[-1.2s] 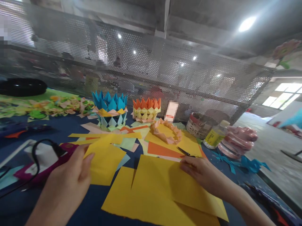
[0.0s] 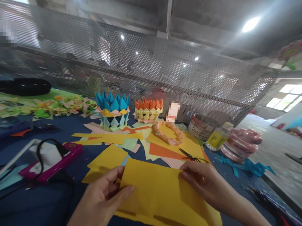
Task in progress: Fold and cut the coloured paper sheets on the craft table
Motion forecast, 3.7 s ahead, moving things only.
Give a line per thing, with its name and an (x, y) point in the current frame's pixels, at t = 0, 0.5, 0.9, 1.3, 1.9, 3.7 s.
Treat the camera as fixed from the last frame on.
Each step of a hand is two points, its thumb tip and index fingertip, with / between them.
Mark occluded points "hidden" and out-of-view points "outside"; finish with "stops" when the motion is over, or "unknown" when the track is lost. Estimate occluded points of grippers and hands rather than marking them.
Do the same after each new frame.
large yellow paper sheet: (159, 190) (156, 194) (154, 198) (154, 199) (154, 201) (154, 218)
left hand: (137, 179)/(133, 168) (140, 184)/(138, 169) (144, 187)/(140, 171) (145, 192)/(142, 173) (140, 185)/(143, 168) (150, 206)/(160, 186)
right hand: (180, 170)/(182, 181) (172, 177)/(176, 186) (163, 177)/(166, 181) (162, 174)/(168, 184) (161, 174)/(170, 184) (155, 190)/(162, 197)

